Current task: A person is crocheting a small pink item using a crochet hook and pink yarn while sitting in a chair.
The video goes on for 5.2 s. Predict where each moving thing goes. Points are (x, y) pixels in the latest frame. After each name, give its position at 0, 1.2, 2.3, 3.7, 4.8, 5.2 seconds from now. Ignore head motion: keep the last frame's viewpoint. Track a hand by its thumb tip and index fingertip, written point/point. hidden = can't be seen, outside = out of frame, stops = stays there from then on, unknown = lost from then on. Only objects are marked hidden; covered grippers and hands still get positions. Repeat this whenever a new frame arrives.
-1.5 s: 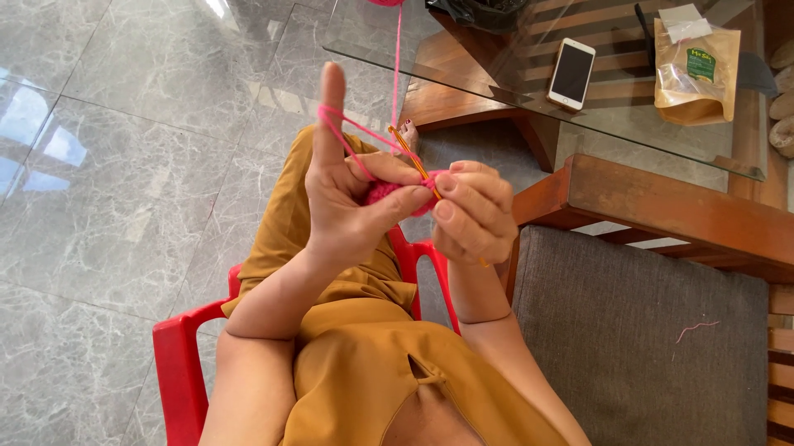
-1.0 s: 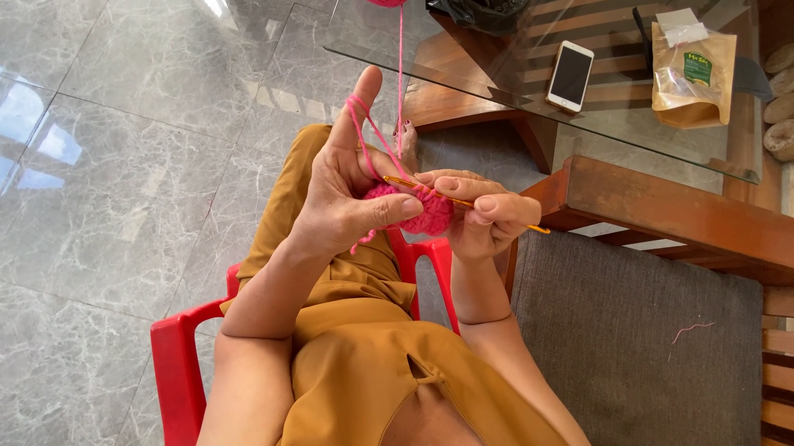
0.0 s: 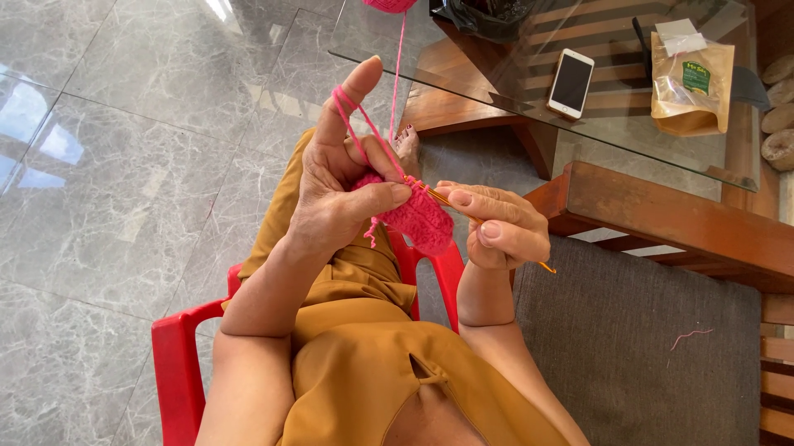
orange crochet hook: (481, 223) (466, 248) (440, 171) (489, 193) (476, 197) (456, 209)
small pink crochet piece: (413, 214) (385, 225) (392, 186) (442, 201) (422, 196) (421, 187)
left hand: (409, 186)/(368, 66) (383, 201)/(413, 136) (407, 171)/(365, 115) (342, 197)/(338, 216) (439, 188)/(400, 106) (436, 182)/(397, 116)
right hand: (476, 233)/(485, 230) (456, 249)/(453, 252) (422, 170)/(428, 164) (477, 198)/(487, 188) (458, 191)/(468, 187) (445, 196)/(456, 198)

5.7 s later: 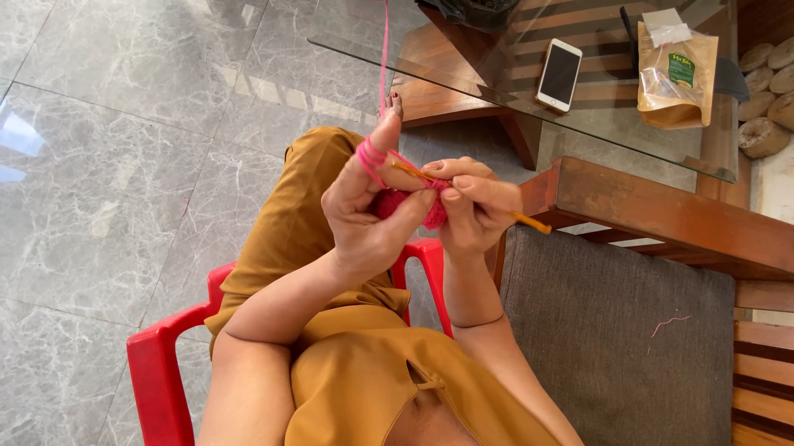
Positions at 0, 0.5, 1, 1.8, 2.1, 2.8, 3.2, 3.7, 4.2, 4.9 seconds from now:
orange crochet hook: (471, 198) (473, 190) (499, 199) (498, 213) (486, 184) (477, 173) (461, 185) (467, 211) (495, 213) (500, 229)
small pink crochet piece: (413, 204) (420, 210) (421, 215) (410, 222) (429, 223) (443, 211) (424, 210) (416, 231) (437, 231) (452, 235)
left hand: (431, 186)/(388, 120) (425, 189)/(405, 107) (419, 194)/(404, 107) (410, 208)/(402, 127) (426, 210)/(414, 141) (430, 194)/(336, 91) (436, 180)/(412, 166) (425, 191)/(394, 90) (423, 195)/(368, 68) (436, 198)/(390, 92)
right hand: (453, 191)/(465, 188) (465, 194)/(471, 187) (483, 205)/(489, 193) (487, 223)/(491, 207) (481, 192)/(481, 180) (470, 177)/(473, 170) (441, 191)/(449, 184) (449, 205)/(454, 203) (477, 210)/(484, 202) (473, 227)/(493, 220)

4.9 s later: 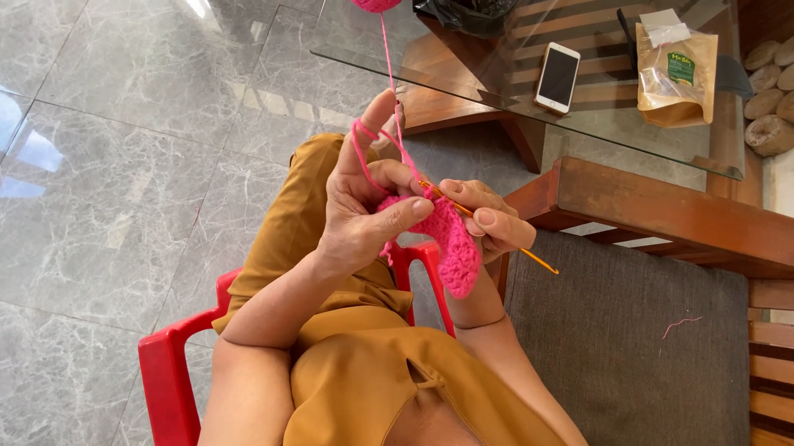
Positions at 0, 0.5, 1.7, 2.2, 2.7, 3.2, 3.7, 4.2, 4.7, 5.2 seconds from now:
orange crochet hook: (489, 228) (468, 229) (449, 231) (484, 209) (495, 223) (509, 220) (506, 222) (512, 212) (449, 165) (469, 166)
small pink crochet piece: (443, 235) (423, 249) (405, 241) (435, 237) (427, 238) (418, 225) (396, 242) (395, 251) (405, 198) (434, 197)
left hand: (426, 200)/(381, 100) (426, 215)/(376, 108) (422, 200)/(342, 100) (414, 201)/(368, 87) (406, 203)/(372, 88) (425, 234)/(408, 111) (398, 237)/(426, 150) (401, 243)/(434, 159) (424, 180)/(409, 154) (434, 206)/(417, 130)
right hand: (463, 227)/(481, 219) (445, 227)/(456, 227) (436, 225)/(438, 227) (469, 214)/(477, 205) (479, 226)/(488, 218) (482, 224)/(490, 209) (470, 227)/(477, 217) (481, 226)/(487, 214) (432, 167)/(429, 166) (458, 170)/(453, 166)

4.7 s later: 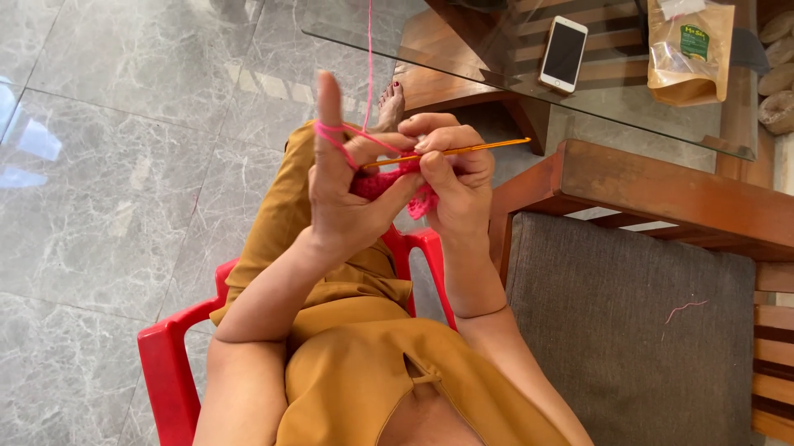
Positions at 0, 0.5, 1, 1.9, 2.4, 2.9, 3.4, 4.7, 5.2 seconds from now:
orange crochet hook: (447, 152) (469, 152) (473, 159) (497, 171) (495, 178) (492, 201) (491, 206) (456, 146) (480, 182)
small pink crochet piece: (401, 187) (431, 187) (429, 185) (410, 172) (399, 170) (405, 186) (406, 191) (401, 176) (400, 172)
left hand: (422, 168)/(405, 140) (431, 196)/(412, 115) (439, 189)/(415, 114) (408, 172)/(381, 112) (408, 170)/(389, 129) (398, 173)/(391, 139) (398, 179)/(394, 162) (404, 177)/(400, 153) (395, 165)/(385, 150)
right hand: (429, 155)/(426, 153) (457, 158)/(451, 153) (459, 162)/(456, 154) (476, 169)/(472, 165) (468, 175)/(463, 169) (462, 198)/(459, 193) (459, 203)/(454, 198) (453, 148)/(445, 146) (455, 179)/(451, 168)

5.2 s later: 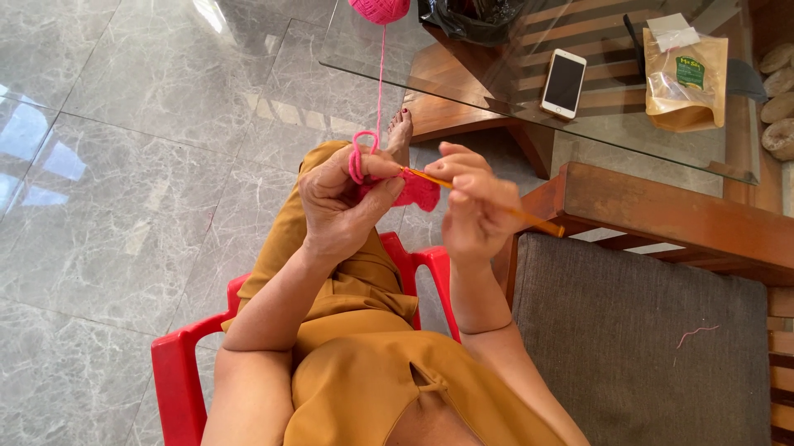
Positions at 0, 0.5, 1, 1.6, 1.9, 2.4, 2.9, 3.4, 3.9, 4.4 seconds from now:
orange crochet hook: (481, 199) (454, 231) (442, 230) (431, 215) (470, 181) (474, 196) (479, 175) (489, 211) (468, 228) (438, 236)
small pink crochet piece: (407, 190) (398, 186) (386, 176) (381, 191) (394, 199) (389, 196) (408, 211) (404, 189) (402, 181) (394, 176)
left hand: (403, 184)/(394, 170) (401, 182)/(390, 165) (391, 169)/(382, 172) (370, 164)/(349, 152) (390, 180)/(367, 166) (390, 179)/(367, 179) (400, 196)/(378, 181) (395, 175)/(366, 168) (401, 175)/(370, 176) (400, 166)/(388, 173)
right hand: (458, 196)/(455, 187) (428, 222)/(426, 220) (413, 215)/(416, 214) (413, 211)/(404, 216) (449, 184)/(454, 177) (446, 196)/(447, 196) (473, 181)/(478, 168) (465, 207)/(482, 206) (438, 212)/(460, 214) (413, 221)/(425, 226)

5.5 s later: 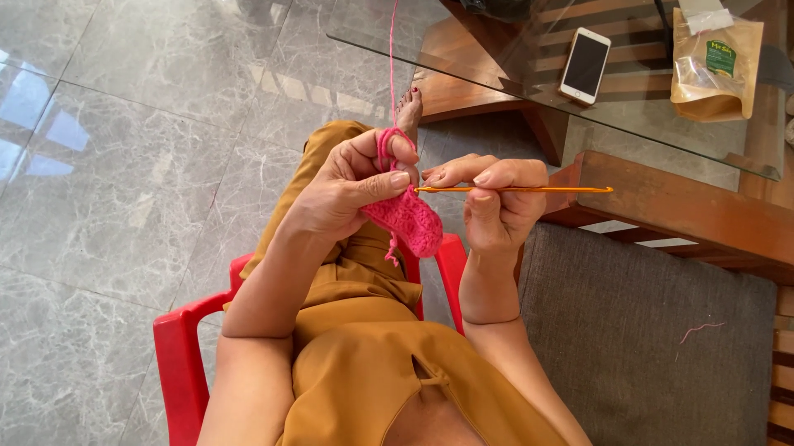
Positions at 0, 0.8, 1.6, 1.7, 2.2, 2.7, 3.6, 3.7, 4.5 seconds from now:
orange crochet hook: (512, 190) (494, 178) (484, 169) (494, 182) (467, 204) (458, 214) (468, 136) (440, 154) (434, 174)
small pink crochet piece: (404, 219) (381, 153) (391, 158) (400, 164) (402, 164) (399, 163) (390, 162) (388, 164) (385, 180)
left hand: (406, 181)/(408, 156) (368, 124)/(352, 109) (381, 127)/(368, 104) (384, 130)/(371, 109) (395, 144)/(378, 129) (394, 148)/(378, 139) (398, 146)/(382, 136) (399, 149)/(385, 135) (409, 177)/(401, 154)
right hand: (484, 195)/(485, 184) (521, 174)/(476, 182) (452, 163)/(451, 160) (462, 171)/(461, 168) (433, 183)/(434, 176) (426, 191)/(432, 183) (445, 151)/(427, 147) (411, 160)/(407, 154) (413, 164)/(408, 169)

